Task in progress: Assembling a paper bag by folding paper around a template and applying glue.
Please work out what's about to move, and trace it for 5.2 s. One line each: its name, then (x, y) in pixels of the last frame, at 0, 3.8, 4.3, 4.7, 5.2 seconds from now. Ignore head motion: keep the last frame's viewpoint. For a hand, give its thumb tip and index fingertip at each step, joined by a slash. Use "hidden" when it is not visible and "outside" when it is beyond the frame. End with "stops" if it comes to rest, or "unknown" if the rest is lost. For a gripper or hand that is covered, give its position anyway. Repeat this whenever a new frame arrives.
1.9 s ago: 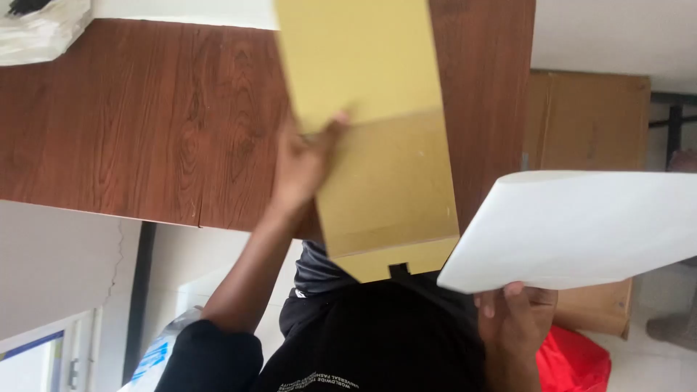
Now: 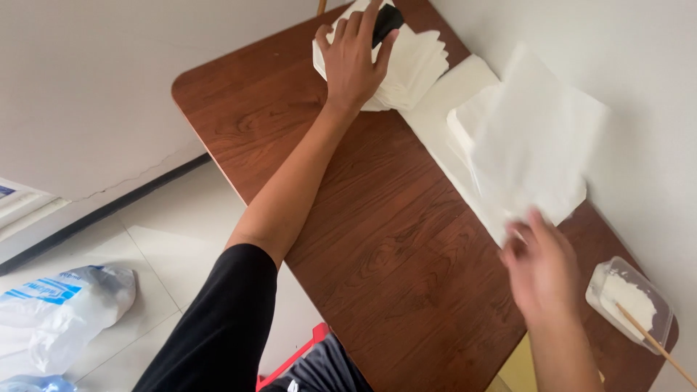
black charger plug: (386, 22) (383, 63) stops
stack of printed white paper bags: (470, 131) (470, 131) (470, 131) (470, 131) (494, 142)
left hand: (392, 29)/(379, 2) (512, 222)/(539, 218) (511, 201)/(547, 221) (500, 206)/(535, 211) (516, 195)/(536, 192)

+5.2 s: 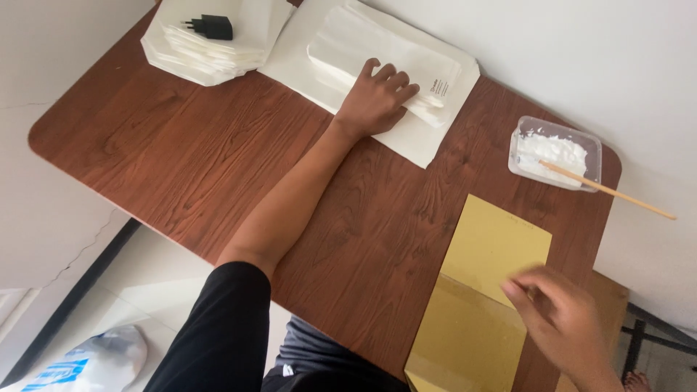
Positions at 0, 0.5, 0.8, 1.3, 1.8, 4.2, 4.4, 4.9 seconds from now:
yellow cardboard template: (481, 299) (481, 299) (481, 299) (481, 299) (481, 299) (481, 299) (481, 299) (466, 289)
stack of printed white paper bags: (379, 60) (378, 42) (379, 33) (370, 1) (337, 14) (402, 53) (386, 70) (386, 70)
white paper sheet: hidden (406, 106) (404, 99) (389, 86) (385, 88) hidden (489, 343) outside
left hand: (401, 99)/(414, 88) (397, 62)/(398, 51) (390, 45)/(388, 32) (365, 11)/outside outside (404, 122)/(408, 86) (417, 193)/(430, 162) outside
right hand: (508, 285)/(511, 300) (422, 153)/(424, 136) (425, 143)/(429, 123) (423, 135)/(444, 101) (397, 121)/(446, 70) unknown

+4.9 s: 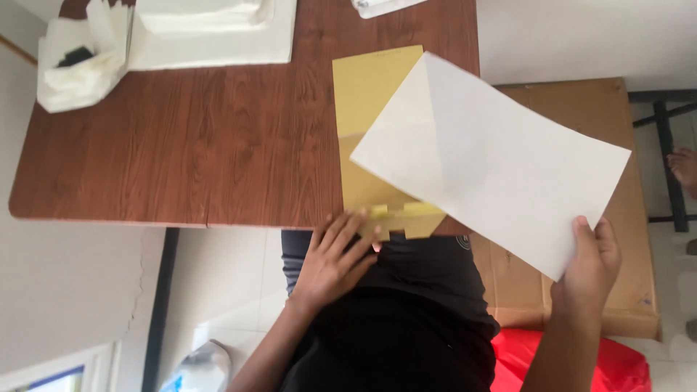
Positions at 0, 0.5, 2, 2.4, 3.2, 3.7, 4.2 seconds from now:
yellow cardboard template: (376, 136) (363, 179) (299, 108) (373, 105) (379, 113) (379, 109) (386, 108)
white paper sheet: (495, 163) (509, 200) (403, 151) (313, 161) (320, 152) (317, 148) (320, 146)
left hand: (375, 252)/(374, 232) (322, 248)/(332, 238) (280, 247)/(276, 239) (350, 184)/(356, 182) (322, 182)/(304, 133) stops
right hand: (580, 220)/(579, 206) (583, 258)/(592, 232) (440, 166)/(475, 124) (448, 173)/(442, 146) (412, 163)/(407, 139) (405, 188)/(406, 142) (408, 205)/(396, 159)

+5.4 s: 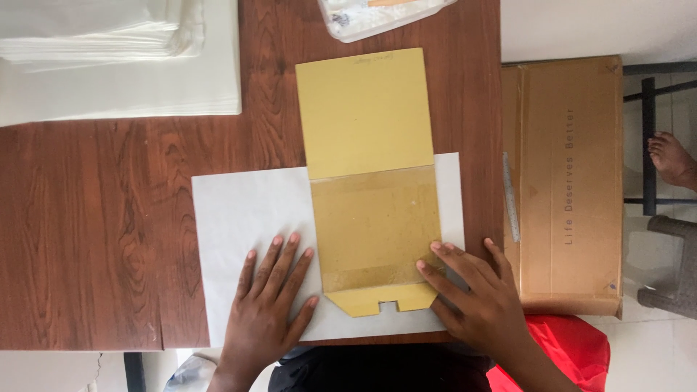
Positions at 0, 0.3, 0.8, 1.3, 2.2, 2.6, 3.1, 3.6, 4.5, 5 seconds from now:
yellow cardboard template: (374, 183) (369, 184) (368, 170) (365, 167) (366, 167) (372, 114) stops
white paper sheet: (292, 245) (284, 245) (277, 235) (274, 235) (278, 235) (295, 251) (294, 265) (287, 268) (371, 246) (390, 250)
left hand: (315, 298)/(310, 251) (311, 297)/(326, 264) (304, 288)/(321, 263) (310, 296)/(304, 257) (309, 295)/(303, 256) (285, 297)/(262, 248) (259, 302)/(226, 262) (223, 327)/(199, 325) (382, 327)/(371, 301) (421, 323)/(439, 317)
right hand: (436, 287)/(422, 267) (430, 285)/(421, 266) (428, 277)/(416, 255) (410, 294)/(415, 250) (416, 292)/(416, 252) (414, 293)/(418, 254) (412, 315)/(414, 278) (411, 312)/(412, 277) (420, 321)/(419, 276) (448, 317)/(435, 263)

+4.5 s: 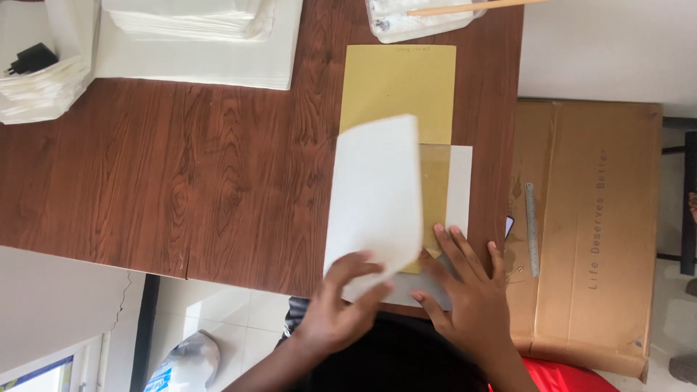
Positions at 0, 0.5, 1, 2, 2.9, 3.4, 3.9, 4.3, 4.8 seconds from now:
white paper sheet: (379, 212) (395, 216) (394, 219) (387, 221) (385, 230) (382, 228) (386, 222) stops
left hand: (377, 284)/(372, 261) (413, 282)/(429, 275) (365, 217)/(372, 175) (359, 239)/(373, 172) (353, 246)/(369, 183) (362, 232)/(376, 178) (370, 247)/(383, 176) (374, 260)/(390, 181) (377, 261)/(393, 185)
right hand: (414, 290)/(419, 247) (439, 283)/(435, 237) (434, 281)/(433, 242) (446, 254)/(440, 225) (423, 68)/(427, 87) (450, 75)/(450, 101) (473, 66)/(453, 97) (464, 67)/(457, 83) (440, 92)/(460, 56)

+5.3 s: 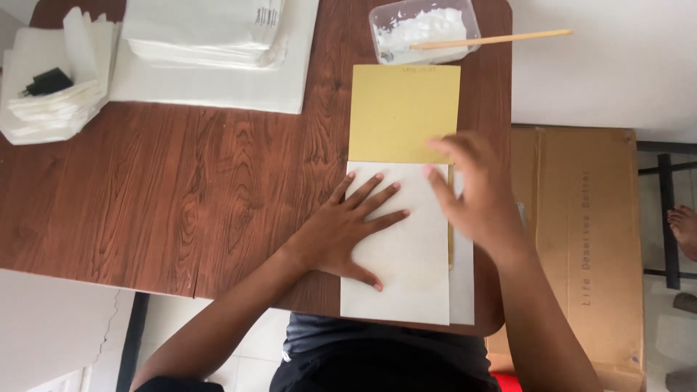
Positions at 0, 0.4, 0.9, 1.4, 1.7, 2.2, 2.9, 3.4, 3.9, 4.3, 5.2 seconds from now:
white paper sheet: (399, 244) (398, 246) (398, 246) (398, 232) (399, 230) (401, 232) stops
left hand: (381, 294)/(409, 213) (387, 288)/(406, 207) (374, 274)/(401, 208) (378, 269)/(401, 203) (377, 271)/(404, 201) (380, 269)/(409, 197) (380, 272)/(411, 196) (381, 271)/(411, 193) (380, 273)/(412, 195) (382, 272)/(413, 192) (377, 281)/(411, 192)
right hand: (429, 170)/(426, 149) (400, 235)/(399, 200) (420, 222)/(421, 190) (444, 194)/(441, 176) (444, 192)/(444, 174) (437, 202)/(432, 190) (436, 202)/(431, 186) (435, 202)/(432, 186) (439, 200)/(431, 186) (437, 202)/(433, 185) (395, 272)/(389, 220)

